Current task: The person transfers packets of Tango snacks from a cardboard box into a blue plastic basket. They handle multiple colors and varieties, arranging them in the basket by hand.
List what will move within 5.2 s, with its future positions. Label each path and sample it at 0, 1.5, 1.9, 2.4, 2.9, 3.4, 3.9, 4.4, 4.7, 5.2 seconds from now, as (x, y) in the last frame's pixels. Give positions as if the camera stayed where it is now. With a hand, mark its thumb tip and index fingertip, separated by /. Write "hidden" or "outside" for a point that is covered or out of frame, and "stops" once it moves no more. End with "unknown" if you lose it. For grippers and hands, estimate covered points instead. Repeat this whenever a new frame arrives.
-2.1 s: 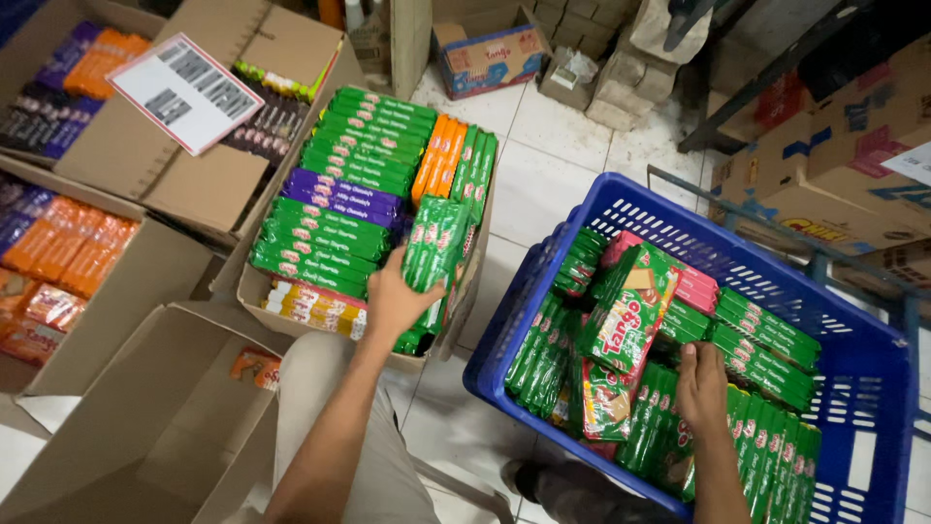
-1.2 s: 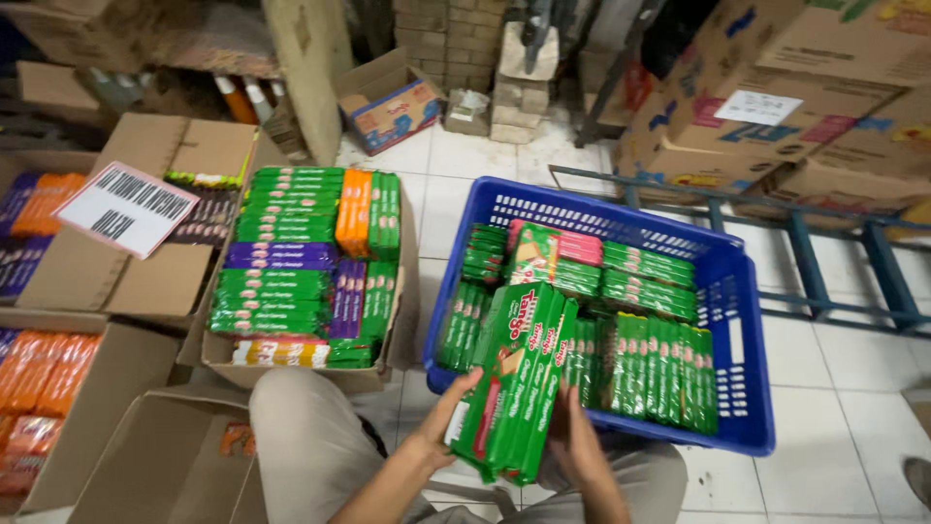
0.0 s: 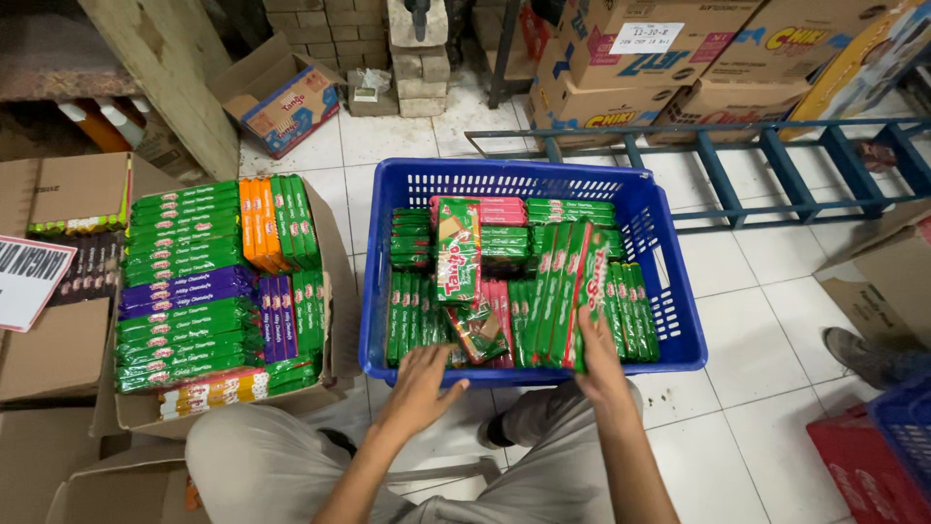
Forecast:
green Tango wafer packet bunch: (567, 295) (600, 294) stops
green Tango wafer packet bunch: (295, 220) (295, 220) (295, 220) (295, 220) (290, 211) (276, 321) (382, 370) (498, 354) (536, 279) (509, 247)
left hand: (469, 393)/(459, 357) (428, 410)/(431, 380) (350, 371)/(347, 351) (322, 244)/(297, 233) (326, 253)/(285, 244) (272, 327)/(246, 356) (314, 425)/(345, 395) (449, 397)/(475, 396) (427, 353)/(427, 335) (439, 354)/(424, 351)
right hand: (586, 316)/(601, 315) (474, 360)/(478, 360) (470, 354)/(479, 362) (466, 362)/(473, 359) (458, 362)/(468, 362) (455, 363)/(465, 362) (485, 367)/(464, 340) (530, 385)/(506, 367) (562, 296)/(563, 291) (522, 251)/(534, 262)

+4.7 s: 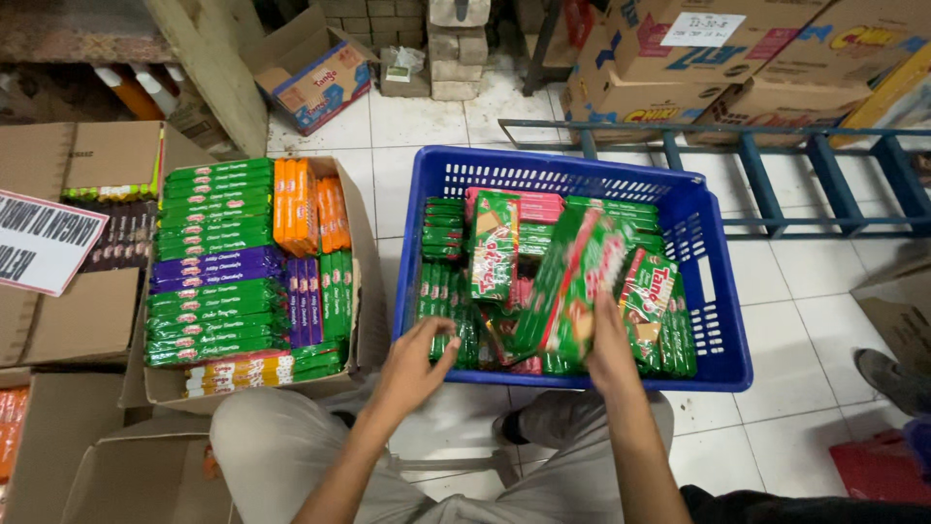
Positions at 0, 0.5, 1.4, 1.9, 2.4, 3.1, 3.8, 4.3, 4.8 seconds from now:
green Tango wafer packet bunch: (573, 284) (542, 245) (533, 240) stops
orange Tango wafer packet bunch: (294, 205) (294, 205) (294, 205) (286, 196) (297, 239) (445, 364) (559, 228) (593, 239) (581, 236)
left hand: (460, 354)/(460, 336) (470, 355)/(453, 350) (303, 258)/(284, 246) (316, 237)/(269, 222) (316, 264)/(283, 259) (378, 344)/(389, 294) (468, 287)/(453, 269) (463, 314)/(466, 294) (460, 308)/(459, 294)
right hand: (602, 304)/(600, 297) (558, 252)/(568, 263) (585, 244)/(570, 265) (576, 245)/(569, 261) (574, 246)/(570, 262) (581, 248)/(540, 256) (569, 253)/(561, 243) (594, 251)/(610, 240) (592, 246)/(596, 252)

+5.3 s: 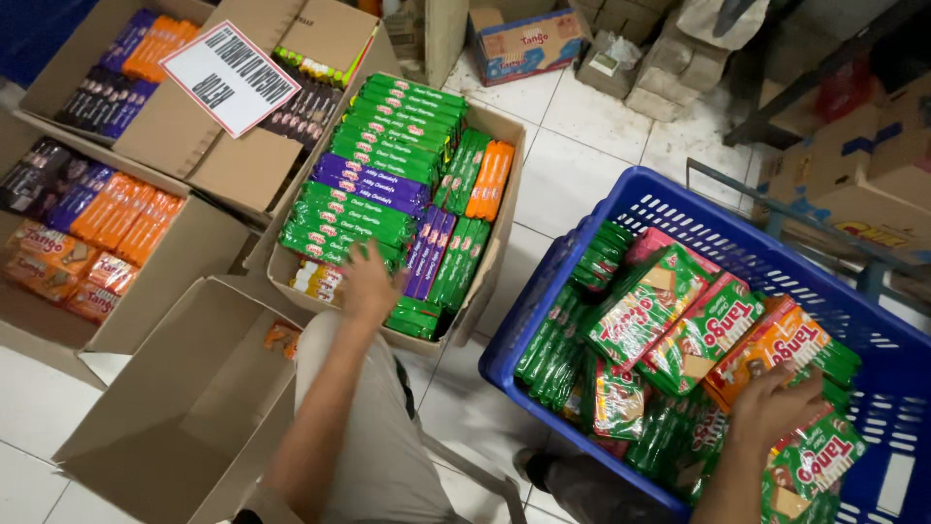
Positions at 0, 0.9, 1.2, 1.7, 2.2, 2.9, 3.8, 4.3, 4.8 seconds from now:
green Tango wafer packet bunch: (647, 306) (647, 306) (647, 306) (657, 302) (676, 308) (692, 278) (667, 198) (667, 199) (672, 191)
left hand: (412, 278)/(373, 248) (607, 385)/(624, 328) (629, 376)/(606, 315) (644, 340)/(618, 293) (636, 358)/(620, 313) (615, 321)/(620, 271) (612, 335)/(606, 296) (608, 332)/(603, 300) (608, 330)/(601, 303)
right hand: (797, 373)/(816, 377) (639, 348)/(681, 314) (629, 349)/(663, 314) (632, 351)/(667, 316) (701, 339)/(759, 313) (683, 331)/(742, 279) (645, 238)/(704, 201) (636, 238)/(684, 233) (623, 238)/(664, 234)

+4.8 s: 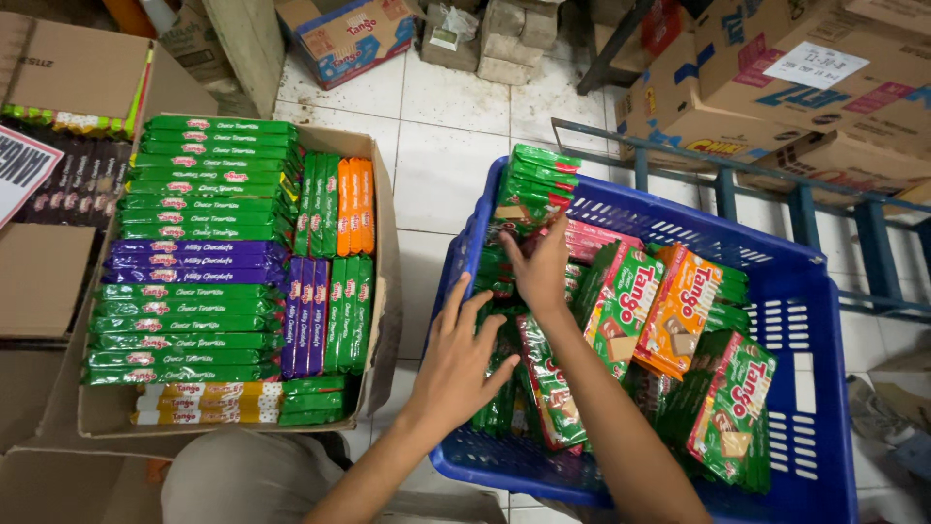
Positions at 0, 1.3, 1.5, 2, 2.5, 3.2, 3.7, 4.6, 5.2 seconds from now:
green Tango wafer packet bunch: (617, 306) (622, 316) (637, 317) (571, 276) (536, 248) (516, 237) (518, 245) stops
green Tango wafer packet bunch: (551, 386) (551, 386) (551, 386) (551, 386) (551, 386) (551, 386) (551, 386) (539, 377) (510, 361)
left hand: (520, 360)/(503, 330) (529, 368)/(513, 334) (589, 415)/(567, 331) (557, 329)/(526, 244) (521, 291)/(508, 221) (498, 273)/(485, 209) (519, 282)/(479, 209) (511, 373)/(487, 310) (496, 355)/(478, 312)
right hand: (505, 241)/(544, 224) (613, 378)/(606, 356) (593, 394)/(599, 352) (537, 336)/(555, 286) (508, 296)/(514, 281) (499, 286)/(529, 255) (498, 292)/(533, 253) (528, 405)/(570, 386) (511, 404)/(543, 357)

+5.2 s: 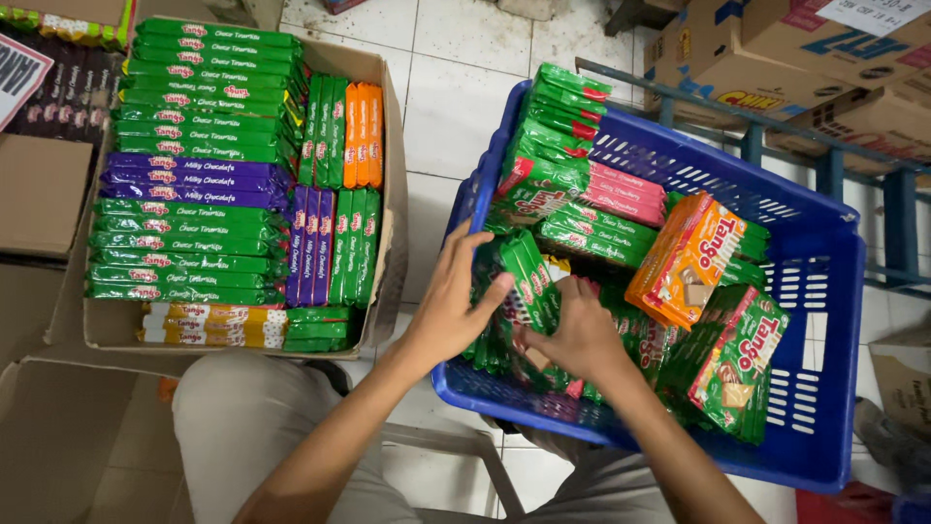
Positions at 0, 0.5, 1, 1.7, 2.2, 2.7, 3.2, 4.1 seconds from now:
orange Tango wafer packet bunch: (687, 262) (687, 262) (687, 262) (687, 262) (687, 262) (689, 262) (611, 282) (539, 286)
green Tango wafer packet bunch: (524, 298) (495, 288) (494, 279) (492, 275) (492, 278) stops
left hand: (512, 287)/(495, 244) (489, 273)/(493, 242) (492, 273)/(494, 243) (490, 271)/(493, 242) (490, 277)/(493, 246) (499, 279)/(500, 246) (504, 284)/(499, 248) (493, 367)/(525, 329)
right hand: (520, 342)/(555, 300) (484, 310)/(528, 280) (478, 318)/(528, 261) (476, 320)/(510, 255) (479, 313)/(510, 260) (692, 296)/(643, 321) (599, 328)/(603, 320) (501, 359)/(542, 332)

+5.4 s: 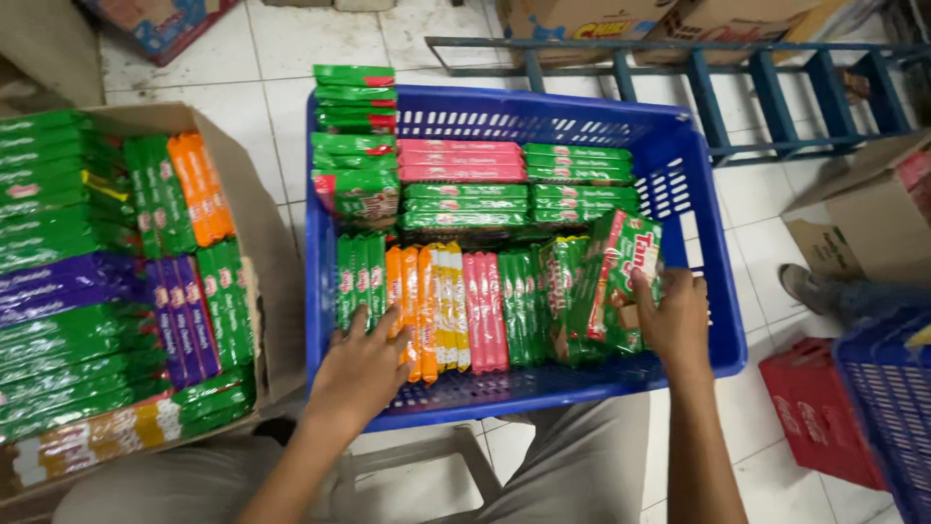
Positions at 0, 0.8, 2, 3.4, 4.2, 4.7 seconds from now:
green Tango wafer packet bunch: (611, 281) (569, 281) (453, 313) (451, 316) (451, 316) hidden
green Tango wafer packet bunch: (76, 396) (76, 396) (76, 396) (87, 397) (201, 365) (423, 300)
left hand: (410, 373)/(409, 346) (410, 373)/(409, 346) (413, 375)/(402, 349) (124, 428)/(115, 377) outside (375, 303)/(341, 306)
right hand: (638, 278)/(665, 285) (558, 302)/(601, 273) (443, 346)/(479, 299) (474, 267)/(495, 278) (466, 261)/(462, 251) (442, 348)/(420, 301)

